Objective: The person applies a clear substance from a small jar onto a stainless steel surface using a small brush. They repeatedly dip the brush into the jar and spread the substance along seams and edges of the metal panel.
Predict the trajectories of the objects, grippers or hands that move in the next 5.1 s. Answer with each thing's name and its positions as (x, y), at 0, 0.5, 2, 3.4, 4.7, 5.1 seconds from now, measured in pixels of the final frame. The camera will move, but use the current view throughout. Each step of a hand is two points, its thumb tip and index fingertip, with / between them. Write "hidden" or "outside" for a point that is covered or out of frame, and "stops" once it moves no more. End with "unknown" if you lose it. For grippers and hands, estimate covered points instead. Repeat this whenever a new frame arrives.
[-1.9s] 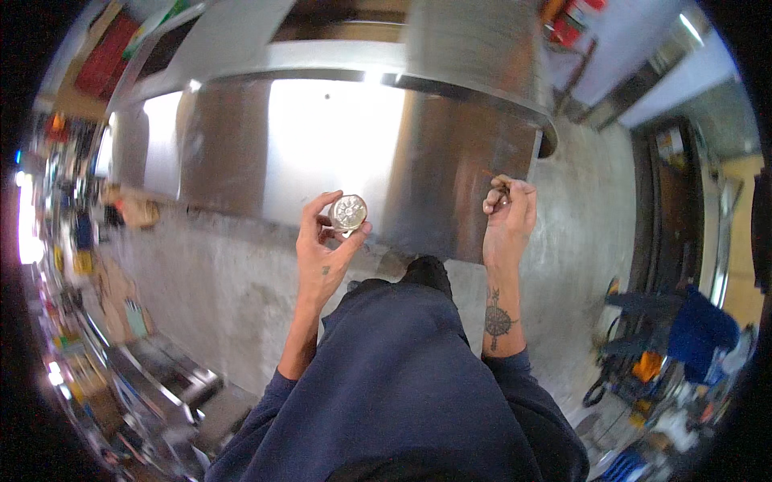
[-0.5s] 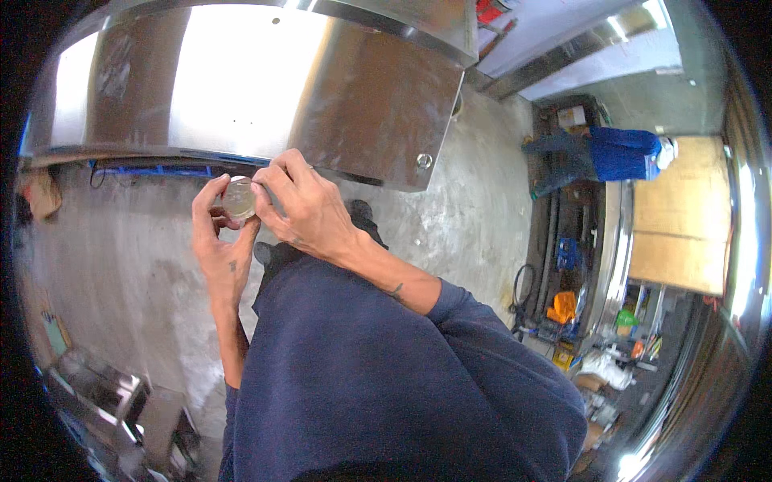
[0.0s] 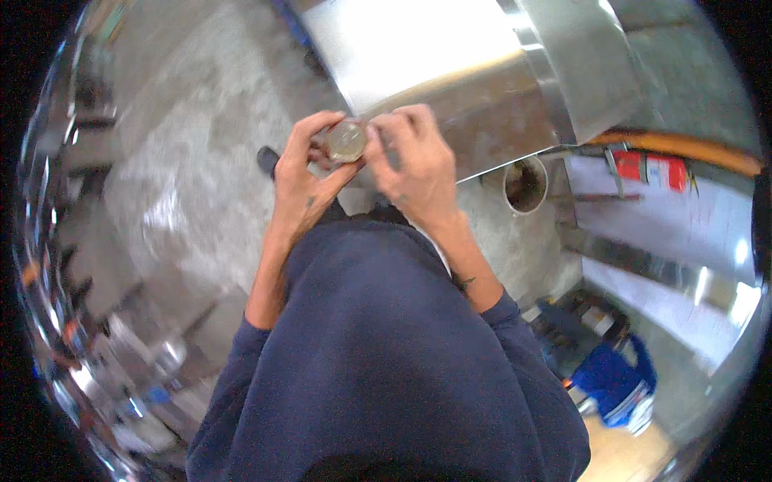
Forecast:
small jar of clear substance: (345, 141) (347, 195) (297, 259) (300, 255) (326, 252) (359, 253)
small thin brush: hidden (430, 156) (418, 161) (417, 164) (441, 161) (370, 247)
left hand: (357, 162)/(338, 116) (370, 210)/(329, 179) (320, 262)/(281, 248) (324, 258)/(285, 243) (350, 257)/(311, 238) (377, 260)/(345, 239)
right hand: (373, 133)/(379, 124) (445, 157)/(442, 154) (418, 155)/(423, 149) (417, 157)/(421, 152) (460, 165)/(454, 158) (383, 254)/(377, 249)

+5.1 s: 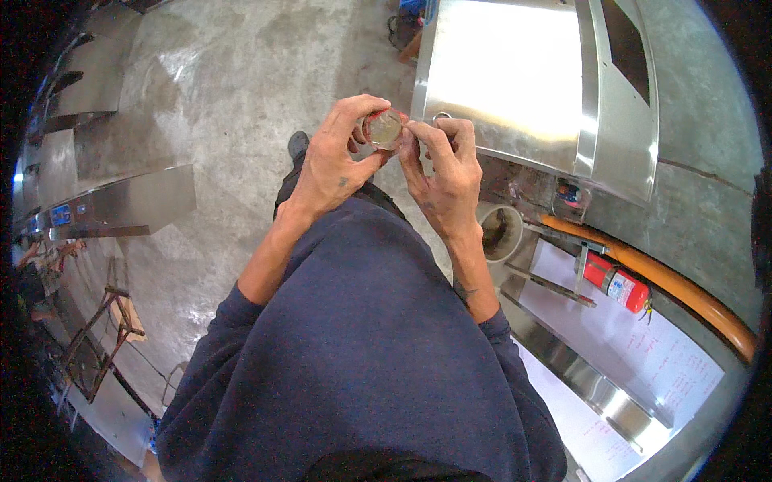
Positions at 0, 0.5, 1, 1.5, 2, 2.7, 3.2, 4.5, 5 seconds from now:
small jar of clear substance: (382, 129) (378, 126) (366, 122) (367, 119) (367, 119) (367, 119) (373, 111) outside hidden
small thin brush: (402, 123) (456, 125) (479, 128) (478, 127) (476, 128) (477, 129) (486, 123) outside hidden
left hand: (388, 151)/(385, 103) (387, 149)/(379, 104) (377, 142)/(366, 99) (379, 140)/(366, 96) (379, 140)/(367, 96) (379, 139)/(367, 95) (383, 132)/(374, 89) outside unknown
right hand: (405, 141)/(411, 124) (461, 131)/(466, 128) (490, 128)/(494, 127) (486, 127)/(490, 126) (485, 128)/(489, 127) (485, 128)/(488, 126) (500, 125)/(497, 123) outside unknown

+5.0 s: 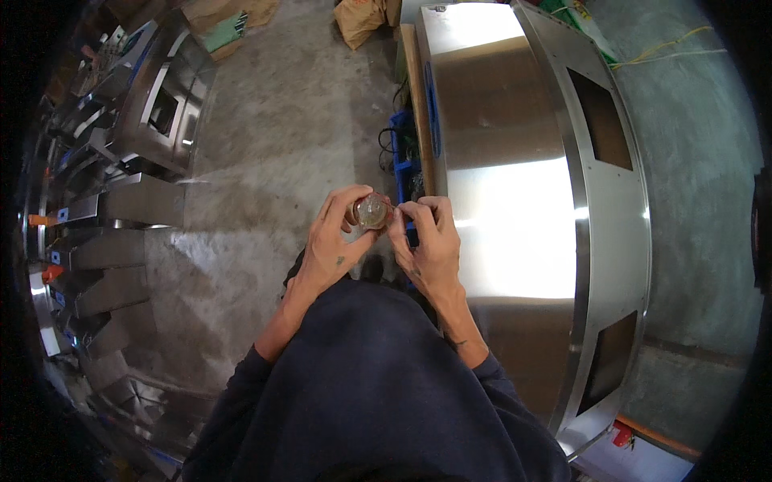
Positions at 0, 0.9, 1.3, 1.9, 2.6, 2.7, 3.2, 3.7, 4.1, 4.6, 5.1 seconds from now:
small jar of clear substance: (370, 212) (378, 28) (361, 18) (364, 14) stops
small thin brush: (391, 208) (443, 60) (450, 39) (447, 43) (446, 44) (446, 41) (445, 41) (445, 42) (445, 42) (451, 39) (454, 32)
left hand: (372, 230)/(367, 189) (383, 39)/(376, 19) (369, 25)/(357, 12) (372, 18)/(361, 9) stops
right hand: (391, 217)/(402, 205) (445, 32)/(448, 34) (445, 42)/(450, 36) (446, 53)/(449, 40) (447, 54)/(448, 42) (447, 50)/(448, 38) (446, 49)/(447, 39) (448, 50)/(448, 40) (447, 51)/(448, 40) (453, 43)/(457, 38) (459, 29)/(463, 29)

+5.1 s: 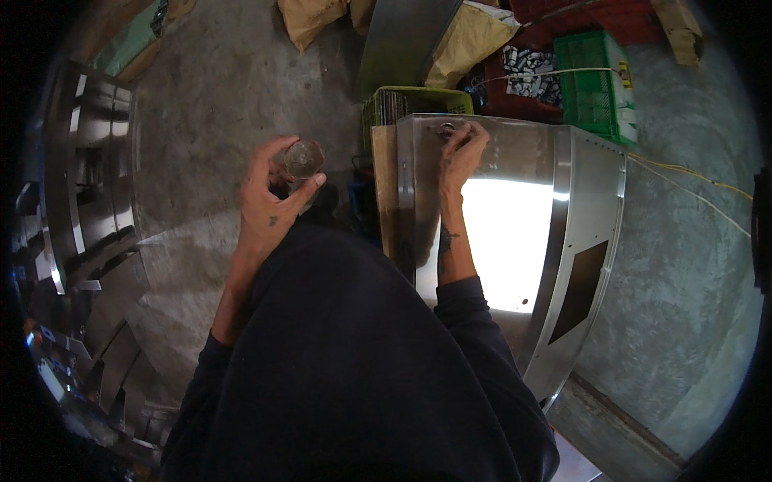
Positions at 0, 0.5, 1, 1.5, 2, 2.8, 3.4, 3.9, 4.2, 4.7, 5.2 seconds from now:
small jar of clear substance: (302, 160) (304, 161) (327, 162) (350, 158) (332, 156) (325, 164) (325, 164) (325, 165) (326, 167) (340, 166) (331, 163)
small thin brush: (452, 129) (455, 128) (431, 150) (362, 156) (469, 139) (462, 136) (459, 137) (459, 138) (461, 136) (355, 161) (454, 140)
left hand: (316, 177)/(292, 140) (318, 180)/(295, 141) (339, 182)/(322, 137) (352, 182)/(351, 134) (342, 175)/(328, 132) (336, 183)/(320, 142) (335, 183)/(320, 141) (335, 183)/(319, 142) (335, 185)/(321, 143) (343, 187)/(337, 142) (341, 184)/(328, 140)
right hand: (461, 126)/(467, 123) (472, 124)/(475, 123) (435, 156)/(440, 149) (366, 174)/(373, 156) (469, 139)/(475, 140) (464, 137)/(470, 137) (463, 138)/(470, 138) (462, 138)/(469, 138) (468, 142)/(472, 141) (353, 181)/(361, 161) (450, 147)/(458, 144)

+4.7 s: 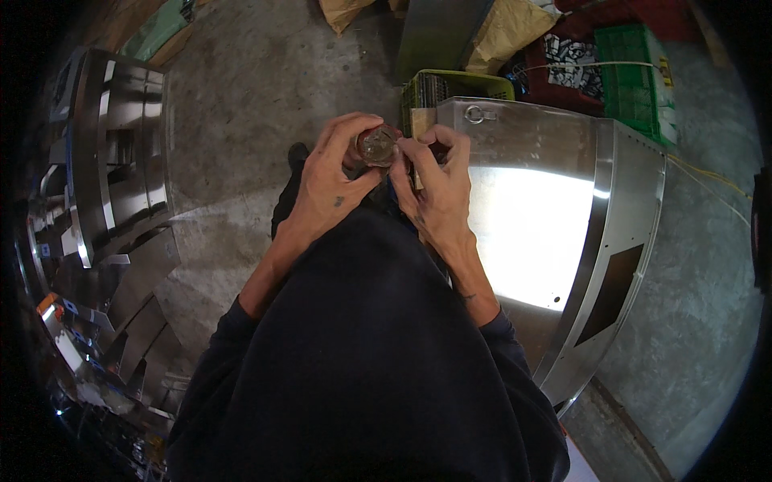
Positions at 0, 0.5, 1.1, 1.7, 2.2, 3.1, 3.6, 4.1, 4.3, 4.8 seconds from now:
small jar of clear substance: (378, 146) (368, 143) (363, 147) (366, 147) (364, 146) (447, 138) (513, 133) (563, 116) (570, 110) (542, 92)
small thin brush: (393, 141) (496, 126) (503, 122) (502, 123) (501, 124) (486, 162) (524, 139) (577, 140) (608, 176) (610, 145)
left hand: (381, 168)/(376, 121) (379, 165)/(365, 119) (371, 166)/(358, 123) (375, 166)/(361, 121) (374, 165)/(360, 121) (446, 161)/(456, 118) (490, 142)/(531, 117) (546, 125)/(578, 106) (558, 122)/(581, 101) (536, 108)/(550, 83)
right hand: (391, 162)/(400, 142) (493, 133)/(500, 130) (505, 124)/(511, 125) (505, 125)/(510, 125) (502, 127)/(509, 126) (492, 174)/(503, 168) (517, 152)/(535, 141) (578, 150)/(586, 153) (611, 173)/(610, 177) (619, 153)/(617, 157)

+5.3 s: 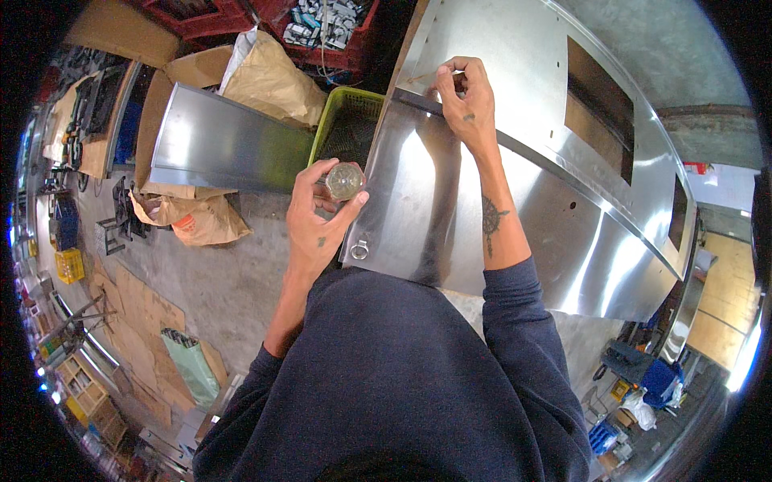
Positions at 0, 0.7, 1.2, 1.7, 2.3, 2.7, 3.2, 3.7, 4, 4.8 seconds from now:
small thin brush: (425, 76) (427, 74) (427, 74) (427, 74) (427, 75) (379, 169) (367, 170) (434, 70) (429, 74) (428, 73)
left hand: (361, 197)/(332, 162) (360, 200)/(332, 165) (361, 201)/(333, 165) (362, 201)/(333, 165) (363, 200)/(336, 164) (366, 195)/(340, 155) (368, 194)/(347, 154) (369, 195)/(344, 157) stops
right hand: (438, 70)/(444, 71) (437, 69)/(443, 69) (434, 69)/(441, 70) (437, 69)/(442, 70) (438, 68)/(443, 69) (388, 173)/(391, 161) (381, 177)/(386, 167) (444, 66)/(449, 67) (441, 68)/(445, 69) (439, 67)/(443, 70)

